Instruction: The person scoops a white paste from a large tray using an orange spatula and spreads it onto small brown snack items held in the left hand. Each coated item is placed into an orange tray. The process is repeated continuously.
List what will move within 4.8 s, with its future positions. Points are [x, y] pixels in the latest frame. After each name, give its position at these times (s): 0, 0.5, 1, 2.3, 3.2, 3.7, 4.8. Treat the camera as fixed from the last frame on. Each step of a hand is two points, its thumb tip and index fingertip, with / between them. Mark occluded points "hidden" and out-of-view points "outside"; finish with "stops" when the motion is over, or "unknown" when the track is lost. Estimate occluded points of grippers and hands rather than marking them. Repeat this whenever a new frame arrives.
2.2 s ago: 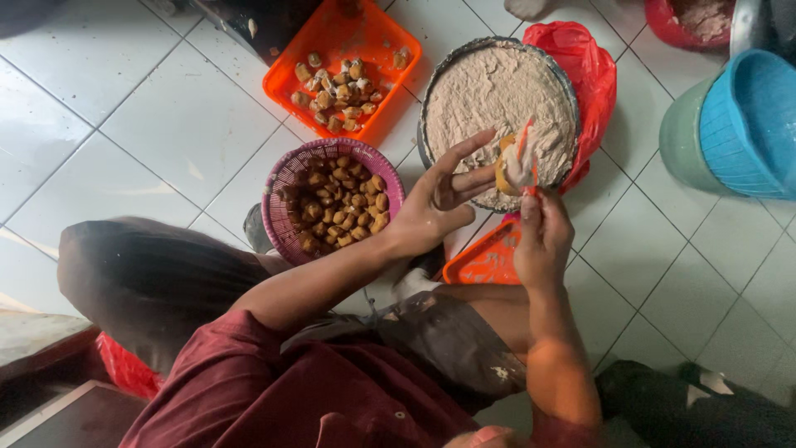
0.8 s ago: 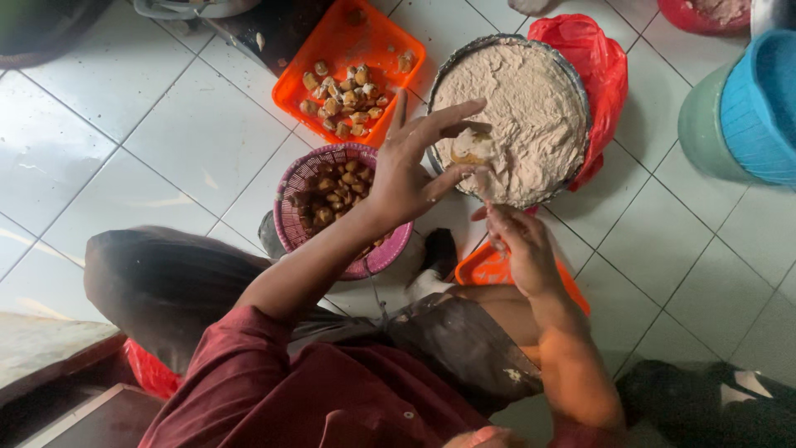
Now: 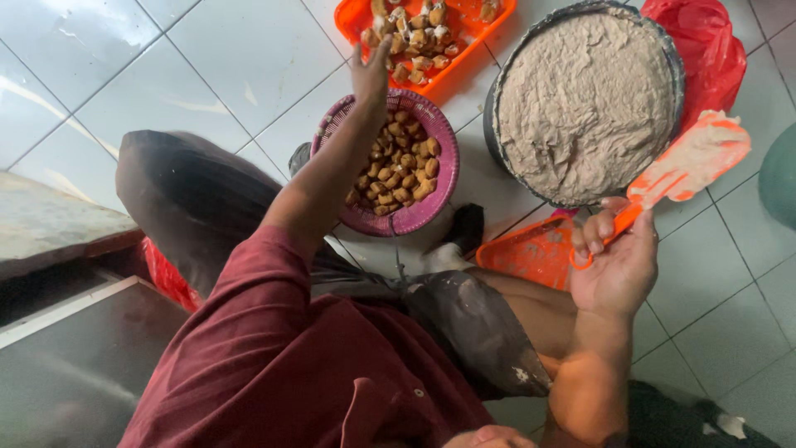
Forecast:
orange spatula: [659, 184] [689, 186] [571, 199] [629, 185] [580, 185] [595, 202] [629, 217]
brown fried tofu puff: hidden hidden hidden [556, 211] [551, 149] [542, 164] hidden
left hand: [393, 29]/[354, 34] [394, 207]/[401, 186] [375, 206]/[383, 192] [559, 219]/[547, 208] [550, 171]/[562, 126] [544, 181]/[554, 143] [428, 68]/[424, 68]
right hand: [655, 213]/[613, 207] [690, 196]/[679, 194] [570, 201]/[565, 205] [575, 211]/[584, 209] [579, 210]/[562, 204] [585, 217]/[604, 211] [642, 235]/[596, 246]

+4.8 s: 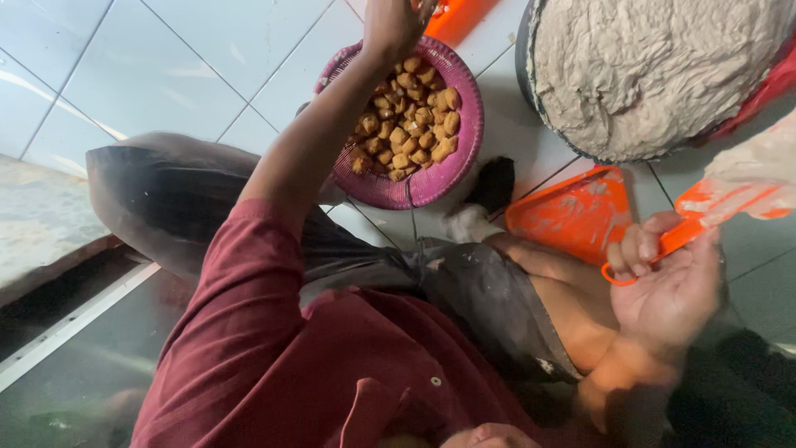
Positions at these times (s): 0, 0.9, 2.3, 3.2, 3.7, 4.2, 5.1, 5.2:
orange spatula: [709, 209] [653, 190] [645, 196] [655, 193] [697, 206] [750, 192] [638, 140] [677, 141]
brown fried tofu puff: hidden [496, 125] [603, 180] [567, 135] [412, 18] hidden hidden hidden
left hand: outside [496, 125]/[488, 116] [599, 209]/[626, 120] [569, 172]/[582, 131] [429, 35]/[415, 8] [383, 1]/outside [387, 154]/[392, 129] [381, 154]/[387, 123]
right hand: [723, 235]/[657, 243] [596, 228]/[599, 225] [643, 225]/[634, 209] [652, 225]/[673, 219] [687, 227]/[662, 219] [739, 215]/[712, 216] [645, 156]/[635, 156] [679, 157]/[667, 154]

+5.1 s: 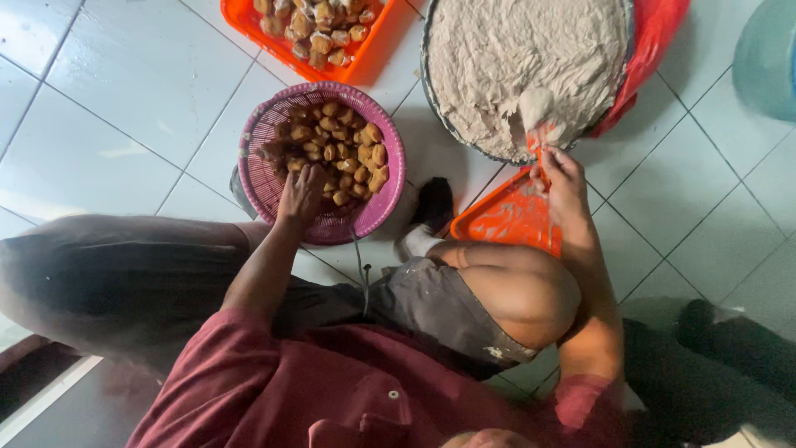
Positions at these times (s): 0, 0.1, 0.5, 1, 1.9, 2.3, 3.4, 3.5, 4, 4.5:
orange spatula: [537, 139] [564, 133] [661, 115] [597, 131] [564, 146] [579, 144] [550, 158] [546, 159] [515, 160] [514, 170]
brown fried tofu puff: hidden hidden hidden hidden [504, 173] [513, 167] [479, 125] [468, 124] [449, 122] [444, 79]
left hand: [325, 195]/[326, 171] [318, 196]/[319, 166] [324, 174]/[322, 144] [387, 140]/[389, 130] [498, 181]/[504, 170] [496, 167]/[508, 159] [484, 155]/[490, 116] [479, 148]/[484, 113] [438, 128]/[457, 103] [444, 106]/[446, 73]
right hand: [547, 152]/[539, 154] [569, 145]/[560, 146] [677, 133]/[634, 135] [576, 156]/[558, 159] [518, 188]/[523, 172] [536, 173]/[541, 173] [547, 187]/[567, 175] [548, 188]/[567, 176] [515, 193]/[523, 178] [539, 183]/[507, 205]

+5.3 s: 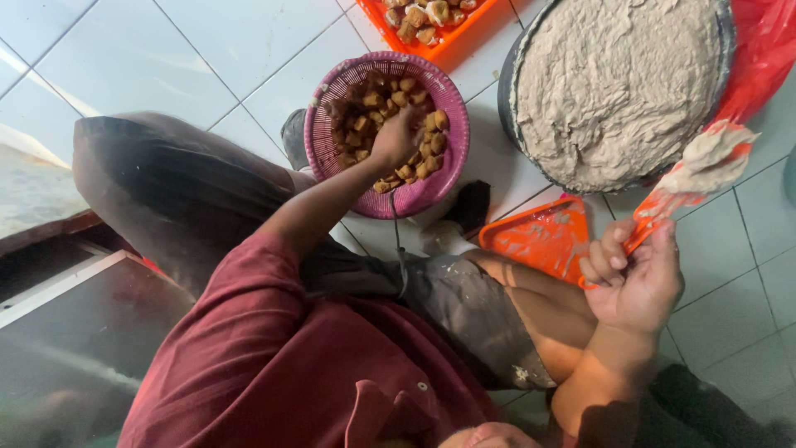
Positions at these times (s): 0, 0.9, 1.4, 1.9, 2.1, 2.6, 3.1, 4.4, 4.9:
orange spatula: [669, 197] [603, 189] [637, 198] [628, 205] [634, 194] [657, 193] [660, 210] [662, 191] [696, 189]
brown fried tofu puff: hidden [527, 179] [564, 223] [580, 146] [621, 156] [635, 154] [609, 171] [433, 32] hidden
left hand: [428, 131]/[425, 108] [522, 185]/[517, 162] [550, 211]/[570, 198] [585, 161]/[585, 153] [601, 183]/[619, 154] [597, 190]/[645, 135] [602, 201]/[620, 159] [450, 26]/[449, 30] [412, 117]/[409, 97]
right hand: [676, 226]/[622, 243] [560, 219]/[569, 220] [587, 224]/[595, 220] [633, 221]/[587, 215] [624, 219]/[600, 204] [641, 220]/[640, 214] [641, 229]/[658, 229] [660, 215]/[622, 210] [682, 215]/[673, 202]

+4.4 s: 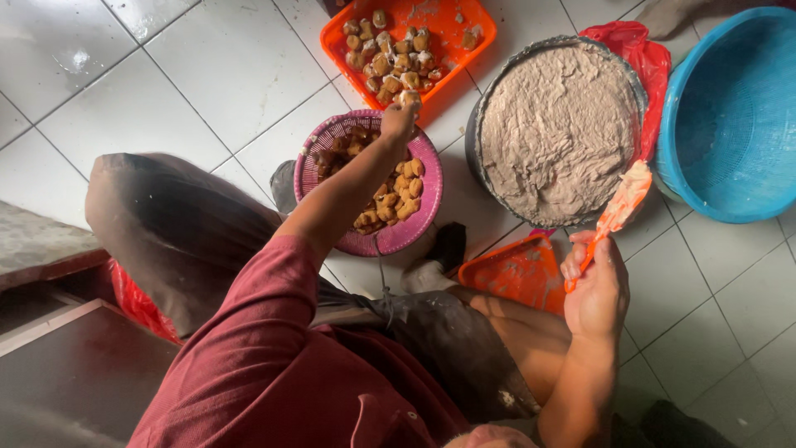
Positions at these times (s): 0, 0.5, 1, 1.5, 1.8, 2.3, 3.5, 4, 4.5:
orange spatula: [609, 221] [639, 222] [562, 218] [637, 190] [653, 204] [631, 221] [587, 229] [580, 222] [596, 239]
brown fried tofu puff: hidden hidden hidden hidden [423, 191] [570, 236] [538, 195] [558, 190] [549, 199]
left hand: [422, 95]/[421, 98] [391, 170]/[389, 153] [365, 194]/[374, 173] [388, 193]/[381, 170] [434, 197]/[423, 183] [564, 244]/[564, 230] [541, 190]/[541, 189] [544, 210]/[561, 156] [544, 218]/[560, 154]
right hand: [611, 241]/[580, 240] [632, 245]/[623, 234] [565, 225]/[563, 216] [636, 203]/[626, 202] [652, 223]/[633, 219] [579, 239]/[602, 233] [571, 251]/[557, 249] [583, 248]/[578, 240] [585, 257]/[599, 256]

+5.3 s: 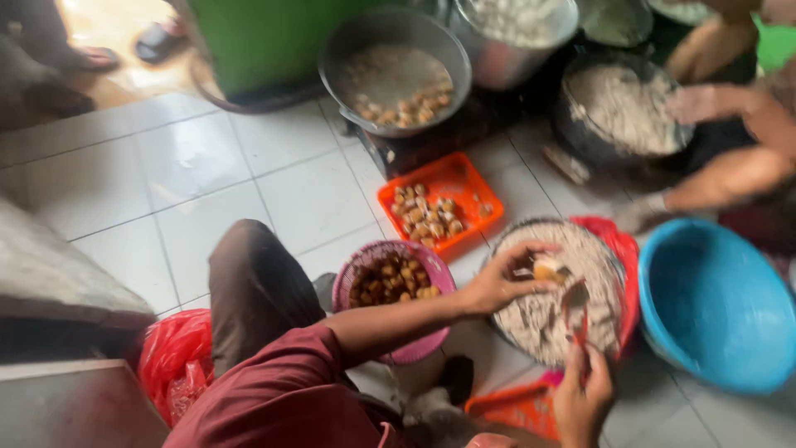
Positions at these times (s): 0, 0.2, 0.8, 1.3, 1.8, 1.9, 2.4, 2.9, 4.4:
orange spatula: [577, 324] [585, 350] [538, 345] [580, 359] [582, 360] [581, 359] [618, 364] [620, 369] [597, 362]
brown fried tofu puff: [547, 270] [541, 281] [527, 293] [437, 282] hidden hidden hidden hidden hidden
left hand: [552, 290]/[560, 250] [542, 299]/[549, 258] [526, 310]/[531, 271] [451, 279]/[443, 273] [407, 222]/[397, 210] [405, 219]/[396, 206] [424, 265]/[421, 251] [393, 304]/[403, 282] [540, 357]/[555, 352]
right hand: [575, 349]/[579, 341] [580, 367]/[577, 366] [547, 368]/[540, 363] [583, 378]/[562, 373] [589, 378]/[566, 374] [588, 375]/[566, 371] [624, 381]/[597, 386] [623, 390]/[594, 389] [555, 376]/[562, 372]

